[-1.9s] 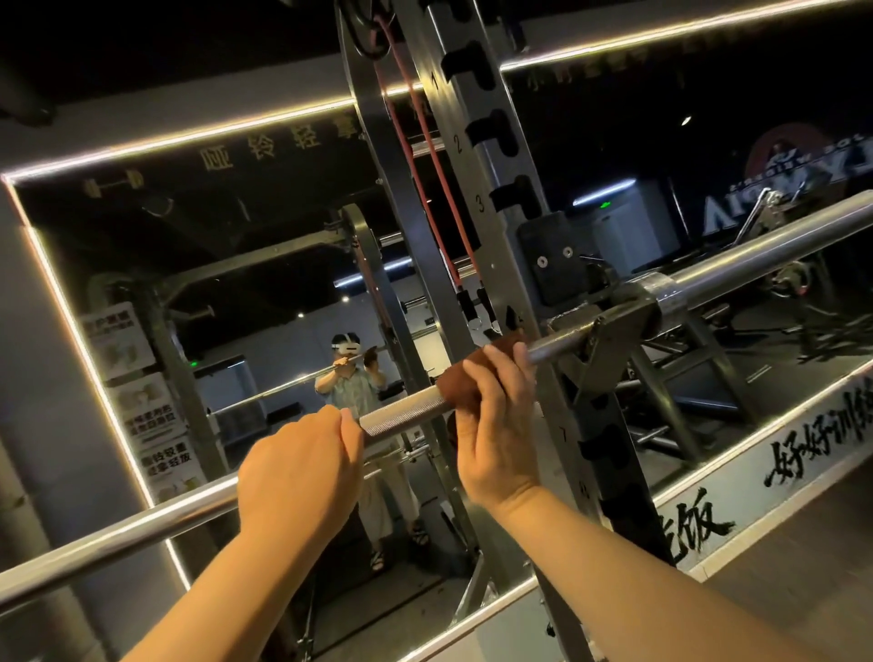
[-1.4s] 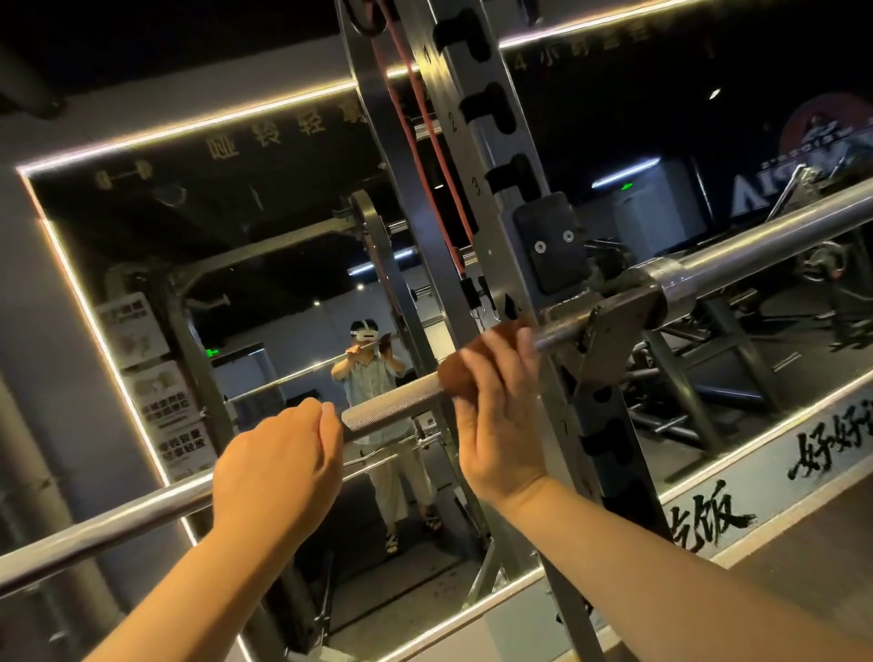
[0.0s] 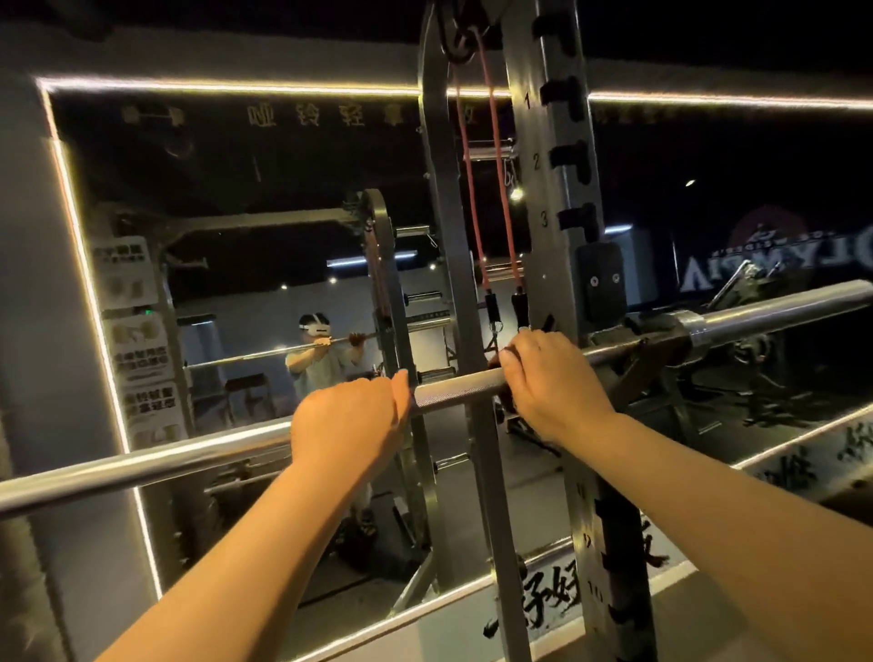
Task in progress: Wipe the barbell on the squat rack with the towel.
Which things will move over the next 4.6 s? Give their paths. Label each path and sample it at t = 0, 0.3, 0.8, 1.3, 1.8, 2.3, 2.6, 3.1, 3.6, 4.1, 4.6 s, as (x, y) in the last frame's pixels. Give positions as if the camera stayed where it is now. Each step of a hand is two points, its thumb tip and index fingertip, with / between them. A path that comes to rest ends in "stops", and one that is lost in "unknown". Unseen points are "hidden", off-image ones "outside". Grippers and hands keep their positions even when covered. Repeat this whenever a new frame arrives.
reddish-brown towel: (525, 369) (506, 358) (437, 391) (445, 393) (427, 392) (390, 402) (385, 414) (382, 404) (382, 408) stops
left hand: (397, 386)/(376, 404) (393, 406)/(387, 385) (392, 392)/(383, 400) (396, 382)/(379, 404) (329, 404)/(322, 397) (343, 389)/(334, 416) (345, 387)/(335, 406) (344, 394)/(338, 389) (342, 395)/(335, 399) (339, 396)/(337, 399) (340, 400)/(337, 407)
right hand: (505, 350)/(509, 358) (494, 365)/(484, 342) (429, 389)/(424, 374) (450, 410)/(447, 366) (411, 406)/(413, 382) (377, 427)/(374, 393) (363, 380)/(373, 396) (368, 403)/(370, 396) (378, 432)/(384, 383) (374, 420)/(368, 388) (391, 437)/(381, 383)

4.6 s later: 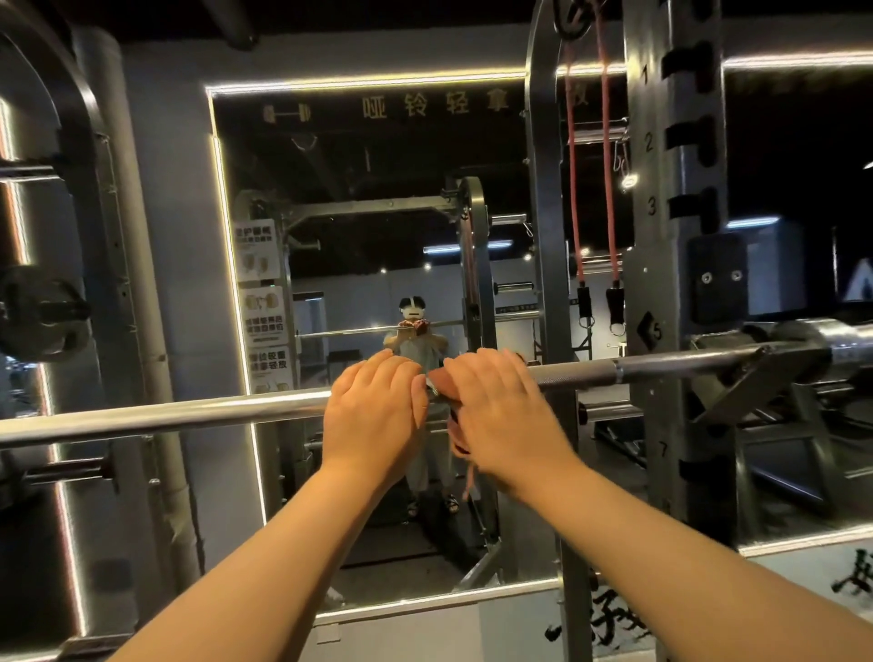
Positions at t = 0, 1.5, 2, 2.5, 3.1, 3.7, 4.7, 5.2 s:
reddish-brown towel: (458, 393) (571, 377) (640, 368) (644, 368) (654, 358) (632, 365) (630, 358) (573, 359)
left hand: (416, 375)/(414, 381) (476, 366)/(469, 383) (485, 366)/(468, 381) (488, 367)/(471, 385) (484, 366)/(468, 384) (480, 375)/(465, 388) (493, 380)/(478, 383) (428, 393)/(415, 382)
right hand: (460, 417)/(456, 364) (565, 393)/(558, 354) (642, 385)/(637, 349) (648, 366)/(639, 349) (645, 361)/(638, 348) (624, 371)/(614, 351) (624, 360)/(612, 355) (553, 355)/(551, 356)

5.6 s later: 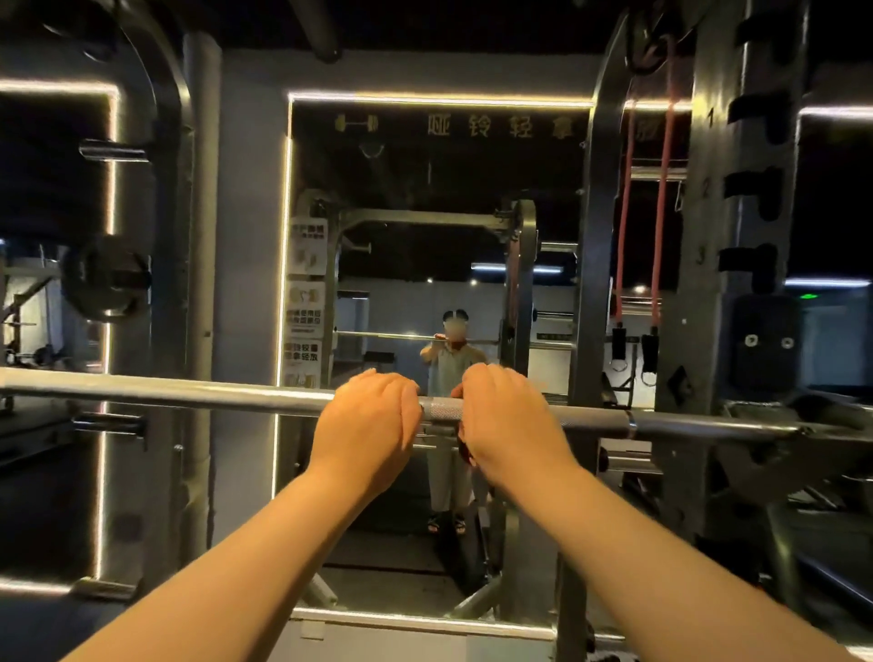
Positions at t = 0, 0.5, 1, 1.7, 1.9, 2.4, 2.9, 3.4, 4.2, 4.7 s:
reddish-brown towel: (480, 407) (458, 405) (450, 416) (623, 417) (638, 420) (693, 427) (764, 473) (766, 437) (872, 414) outside
left hand: (412, 413)/(402, 410) (392, 395)/(389, 394) (389, 393)/(387, 403) (389, 401)/(391, 419) (401, 427)/(404, 422) (563, 404)/(556, 434) (690, 431)/(677, 432) (695, 417)/(679, 427) (812, 418)/(786, 403) outside/(848, 424)
right hand: (459, 401)/(459, 392) (439, 394)/(445, 400) (457, 428)/(447, 390) (619, 413)/(612, 400) (620, 429)/(613, 405) (698, 442)/(674, 396) (811, 425)/(785, 425) (759, 413)/(773, 397) outside (867, 397)/(847, 397)

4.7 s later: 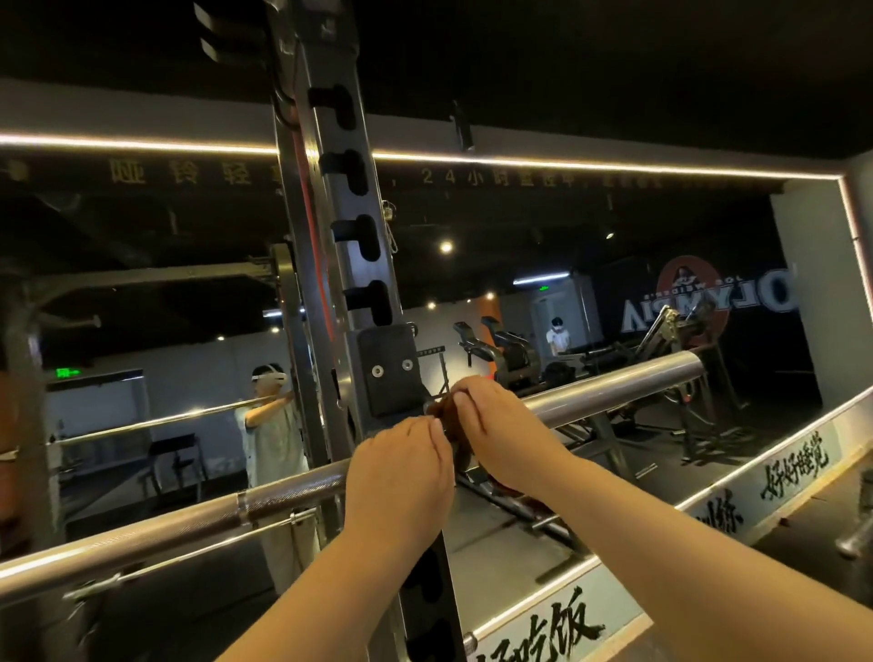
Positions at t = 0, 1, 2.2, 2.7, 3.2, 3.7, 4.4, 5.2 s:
reddish-brown towel: (465, 426) (496, 406) (532, 416) (507, 428) (507, 415) (514, 416) (515, 419) (543, 404)
left hand: (446, 424)/(439, 431) (477, 435)/(472, 407) (480, 425)/(472, 402) (488, 428)/(489, 407) (485, 430)/(471, 412) (481, 428)/(471, 407) (487, 428)/(476, 410) (496, 429)/(490, 405)
right hand: (454, 401)/(449, 403) (495, 399)/(486, 389) (532, 392)/(517, 376) (491, 385)/(488, 393) (503, 384)/(495, 388) (509, 385)/(501, 385) (518, 405)/(503, 393) (539, 400)/(527, 391)

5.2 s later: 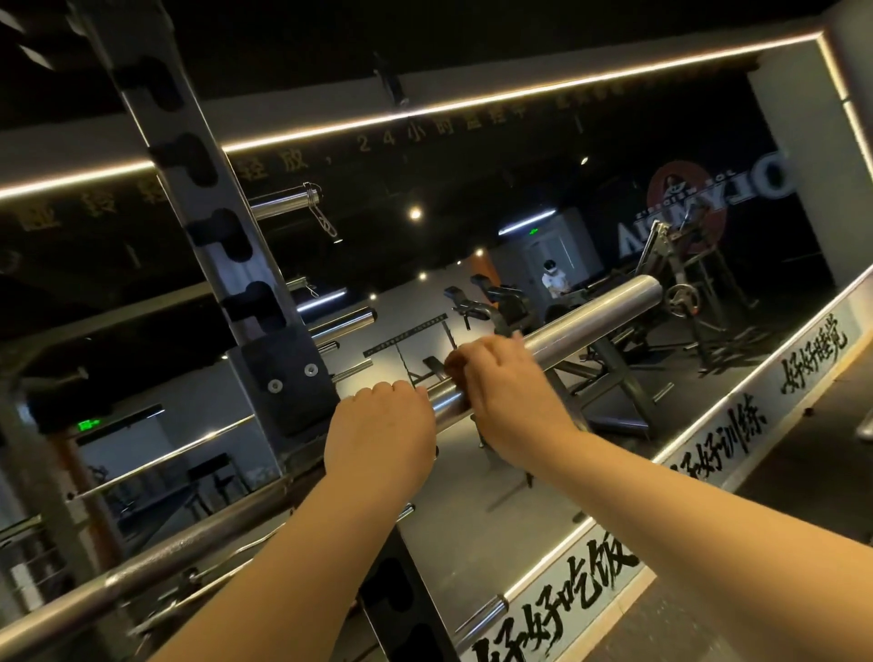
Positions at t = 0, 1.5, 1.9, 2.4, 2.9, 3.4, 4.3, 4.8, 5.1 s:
reddish-brown towel: (473, 375) (498, 359) (529, 344) (538, 342) (527, 344) (565, 322) (592, 308) (591, 310) (625, 289)
left hand: (421, 419)/(413, 391) (469, 385)/(465, 371) (476, 382)/(471, 368) (487, 371)/(481, 360) (491, 369)/(483, 360) (495, 366)/(493, 354) (517, 351)/(504, 350) (513, 341)/(501, 347) (521, 339)/(508, 359)
right hand: (465, 374)/(456, 364) (494, 349)/(481, 344) (520, 329)/(511, 326) (532, 334)/(521, 327) (529, 339)/(516, 331) (567, 317)/(551, 315) (587, 292)/(578, 301) (583, 297)/(576, 300) (626, 273)/(617, 278)

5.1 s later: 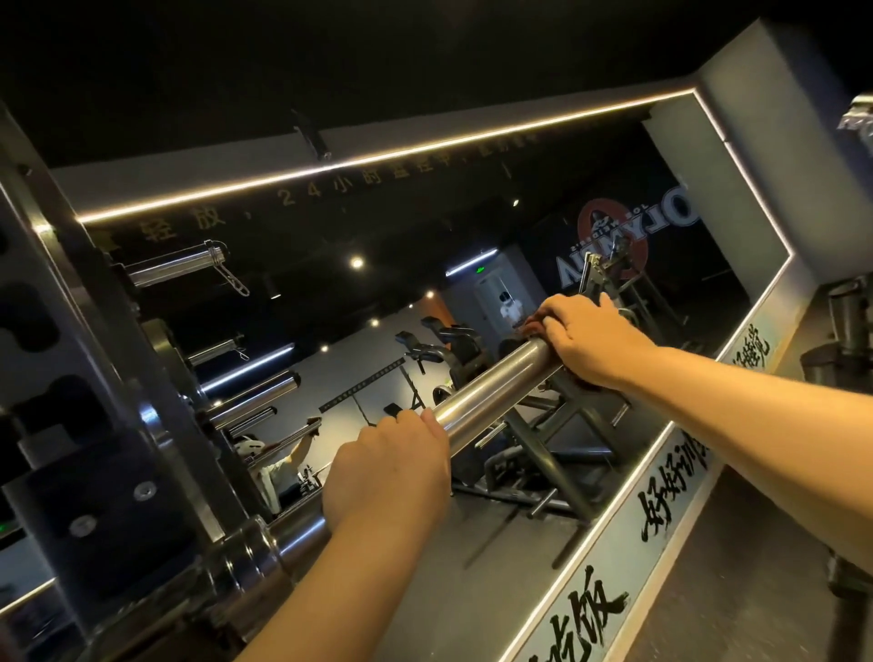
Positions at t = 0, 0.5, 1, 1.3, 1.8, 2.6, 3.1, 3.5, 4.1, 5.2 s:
reddish-brown towel: (548, 333) (541, 347) (549, 336) (550, 334) (539, 346) (517, 370) (486, 396) (481, 395) (493, 388) (571, 324)
left hand: (428, 412)/(419, 435) (425, 413)/(423, 412) (422, 417)/(423, 396) (431, 404)/(427, 400) (431, 402)/(422, 412) (433, 410)/(430, 408) (406, 436)/(400, 420) (406, 426)/(398, 427) (411, 443)/(405, 421) (408, 426)/(400, 426)
right hand: (546, 315)/(539, 321) (537, 317)/(526, 329) (539, 306)/(532, 318) (549, 336)/(532, 327) (533, 331)/(520, 340) (513, 353)/(496, 352) (471, 374)/(459, 375) (438, 379)/(456, 391) (460, 359)/(462, 374) (578, 320)/(566, 302)

